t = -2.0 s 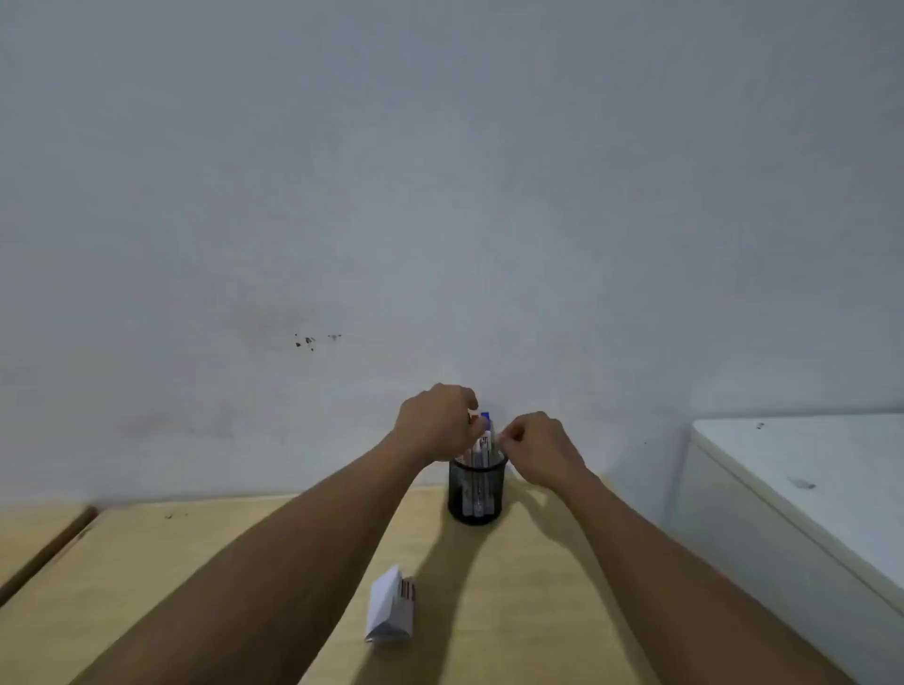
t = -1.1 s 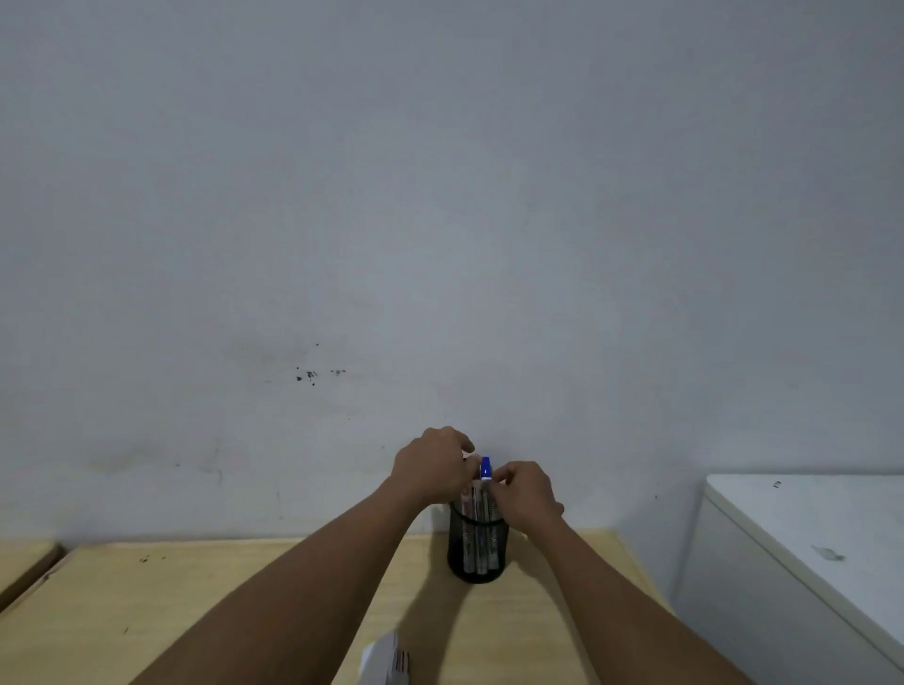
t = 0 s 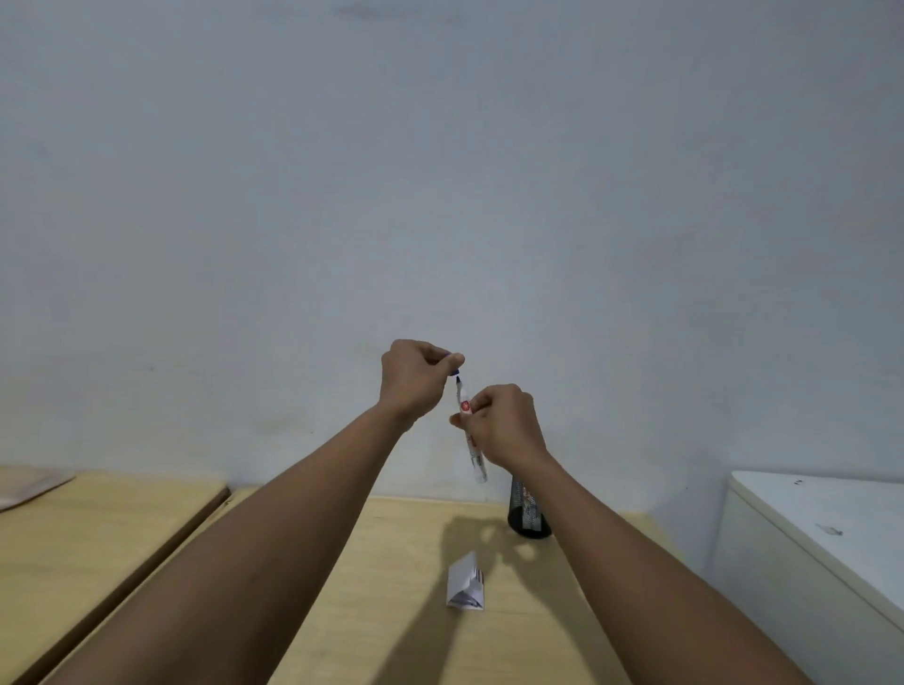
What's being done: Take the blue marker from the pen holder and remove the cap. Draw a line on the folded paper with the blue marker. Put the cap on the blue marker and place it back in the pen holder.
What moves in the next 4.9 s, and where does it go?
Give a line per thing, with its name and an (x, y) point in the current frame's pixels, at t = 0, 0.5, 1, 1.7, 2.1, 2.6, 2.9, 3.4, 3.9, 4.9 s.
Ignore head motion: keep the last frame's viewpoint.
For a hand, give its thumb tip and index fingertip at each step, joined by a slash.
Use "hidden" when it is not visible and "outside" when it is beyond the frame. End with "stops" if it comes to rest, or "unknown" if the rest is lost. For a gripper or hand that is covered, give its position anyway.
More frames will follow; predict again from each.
blue marker with white barrel: (470, 435) (460, 512) (482, 510) (495, 509) (491, 529) (489, 528) (490, 528) (496, 529) (514, 499) (527, 444)
blue marker cap: (453, 370) (397, 522) (395, 534) (394, 549) (394, 549) (394, 549) (394, 549) (394, 549) (396, 548) (488, 448)
left hand: (459, 354)/(457, 363) (404, 524)/(400, 521) (429, 570)/(417, 550) (475, 628)/(463, 603) (469, 620)/(452, 607) (469, 627)/(455, 600) (470, 628)/(455, 599) (468, 629)/(454, 602) (406, 543)/(401, 550) (494, 451)/(494, 439)
right hand: (452, 419)/(467, 423) (451, 491)/(465, 473) (486, 488)/(485, 483) (474, 518)/(474, 529) (463, 541)/(465, 557) (460, 540)/(463, 550) (460, 542)/(463, 555) (468, 538)/(468, 554) (485, 502)/(480, 517) (528, 438)/(533, 459)

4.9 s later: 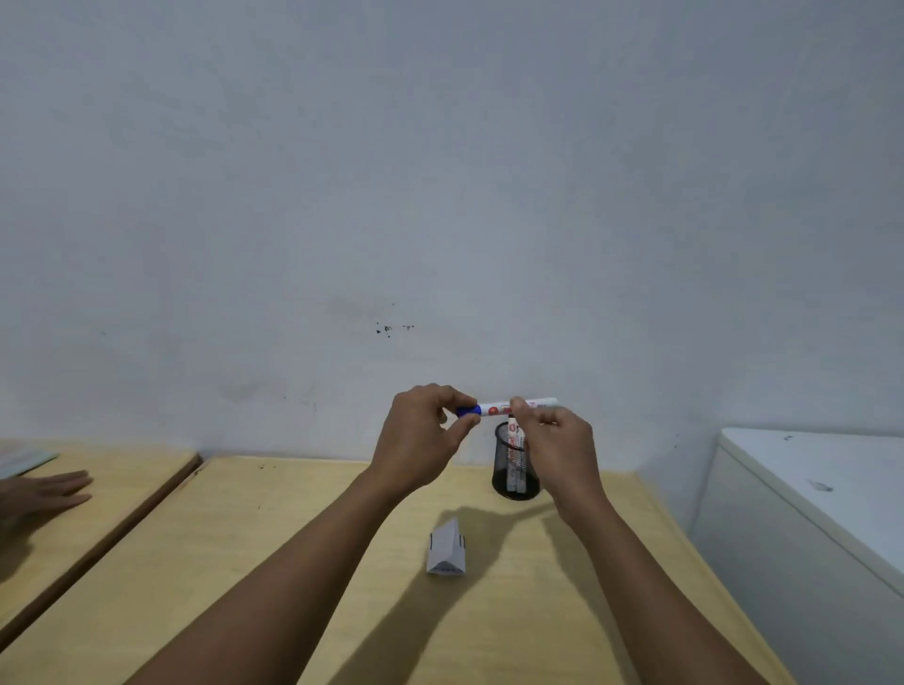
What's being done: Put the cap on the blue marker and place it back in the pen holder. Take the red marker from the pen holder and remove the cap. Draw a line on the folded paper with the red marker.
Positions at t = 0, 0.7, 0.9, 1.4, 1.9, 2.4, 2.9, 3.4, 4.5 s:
blue marker with white barrel: (511, 407) (545, 408) (539, 431) (525, 446) stops
blue marker cap: (469, 411) (554, 374) (543, 397) (522, 410) stops
red marker with white barrel: (520, 442) (520, 442) (520, 442) (504, 415) (480, 377) (446, 462) (469, 490) (480, 514) (474, 496)
red marker cap: (521, 411) (521, 411) (510, 406) (475, 388) (428, 364) (386, 456) (379, 498) (373, 534) (374, 534)
left hand: (476, 415)/(476, 402) (524, 399)/(521, 385) (524, 407)/(521, 403) (531, 406)/(522, 399) (424, 345)/(428, 357) (388, 441)/(395, 456) (386, 499)/(383, 502) (394, 528)/(382, 501) (444, 591)/(441, 565)
right hand: (512, 400)/(518, 423) (544, 397)/(556, 360) (535, 418)/(542, 387) (550, 412)/(544, 385) (481, 391)/(468, 397) (420, 449)/(410, 456) (441, 489)/(442, 476) (454, 511)/(454, 504) (451, 493)/(453, 513)

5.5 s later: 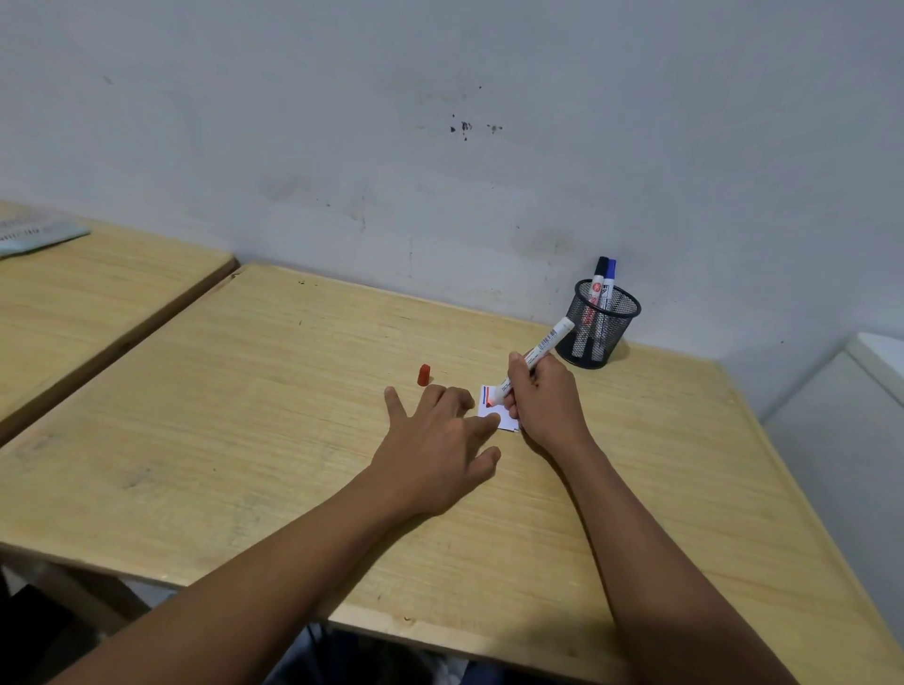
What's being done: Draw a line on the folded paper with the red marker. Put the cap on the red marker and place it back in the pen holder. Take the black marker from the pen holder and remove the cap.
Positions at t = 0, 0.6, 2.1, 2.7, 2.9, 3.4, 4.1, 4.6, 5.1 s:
red marker with white barrel: (534, 357) (563, 328) (681, 216) (643, 274) (625, 299) (617, 301) stops
red marker cap: (424, 374) (424, 374) hidden (648, 248) (631, 271) (613, 264) stops
black marker with white barrel: (590, 308) (590, 308) (590, 308) (590, 308) (595, 304) (611, 232) (706, 135) (667, 162) (607, 263)
black marker cap: (602, 266) (602, 266) (602, 266) (602, 266) (602, 265) (598, 187) (587, 121) (557, 139) (469, 290)
left hand: (497, 444)/(493, 417) (442, 367)/(431, 343) (658, 194)/(662, 177) (604, 266)/(593, 252) (601, 273)/(595, 259) (611, 184)/(605, 175) (601, 85)/(589, 123) (561, 107)/(558, 148) (466, 255)/(460, 260)
right hand: (515, 351)/(511, 375) (540, 316)/(526, 348) (642, 232)/(656, 204) (631, 279)/(657, 225) (631, 281)/(633, 254) (650, 220)/(668, 201) (654, 104)/(618, 128) (596, 141)/(605, 133) (552, 261)/(562, 238)

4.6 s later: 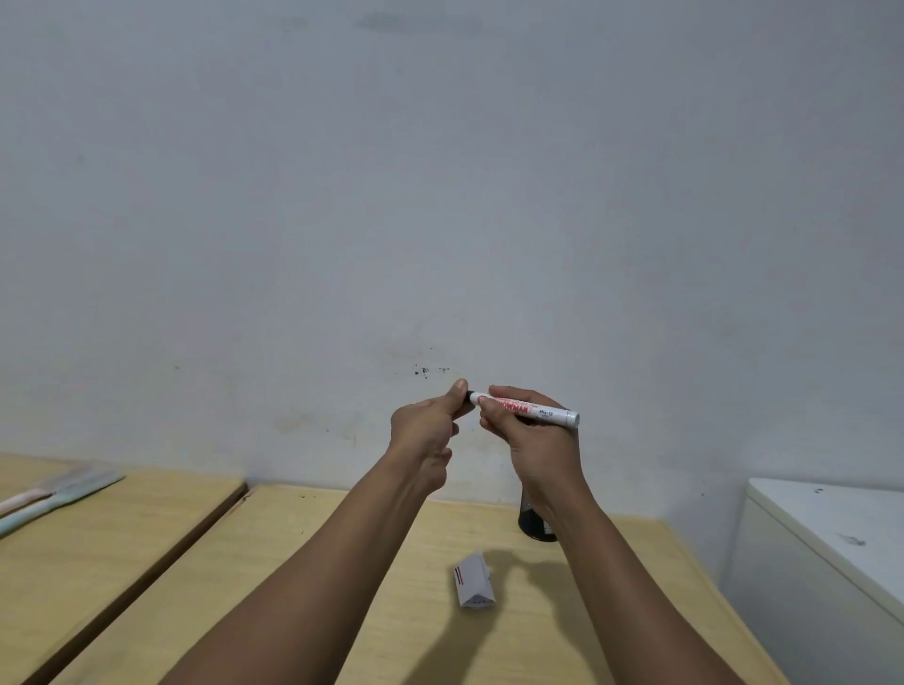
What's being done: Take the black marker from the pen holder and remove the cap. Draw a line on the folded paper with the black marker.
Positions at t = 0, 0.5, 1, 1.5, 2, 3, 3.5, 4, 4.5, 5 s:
black marker with white barrel: (520, 408) (513, 459) (511, 517) (508, 524) (498, 527) (492, 531) (492, 530) (489, 532) (512, 522) (516, 506)
black marker cap: (468, 397) (434, 487) (408, 559) (408, 562) (408, 562) (408, 562) (408, 562) (408, 562) (408, 562) (421, 539)
left hand: (468, 380)/(472, 397) (430, 462)/(427, 465) (414, 556)/(409, 542) (477, 621)/(474, 592) (471, 620)/(465, 607) (474, 624)/(466, 602) (474, 623)/(465, 600) (473, 622)/(465, 601) (472, 620)/(470, 601) (449, 581)/(440, 549)
right hand: (484, 400)/(491, 393) (484, 461)/(488, 445) (484, 520)/(488, 511) (481, 525)/(479, 536) (478, 530)/(479, 544) (470, 538)/(475, 551) (471, 538)/(476, 553) (472, 541)/(475, 553) (490, 521)/(489, 540) (492, 505)/(493, 523)

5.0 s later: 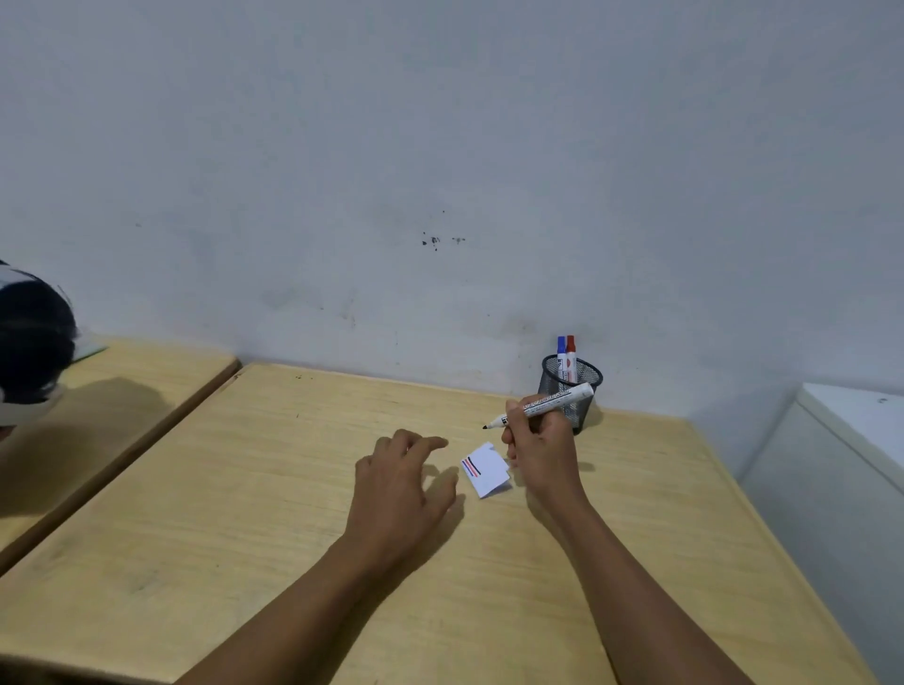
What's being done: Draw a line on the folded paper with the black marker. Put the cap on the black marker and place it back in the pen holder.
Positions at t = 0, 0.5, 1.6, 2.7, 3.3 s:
black marker with white barrel: (541, 405) (567, 386) (615, 293) (604, 320) (584, 367)
black marker cap: (426, 433) (442, 409) (554, 301) (630, 271) (590, 330)
left hand: (456, 476)/(446, 443) (449, 414)/(448, 408) (556, 305)/(557, 301) (577, 370)/(553, 329) (570, 395)/(567, 355)
right hand: (509, 401)/(509, 420) (535, 376)/(530, 401) (582, 267)/(572, 306) (609, 305)/(631, 256) (587, 350)/(587, 319)

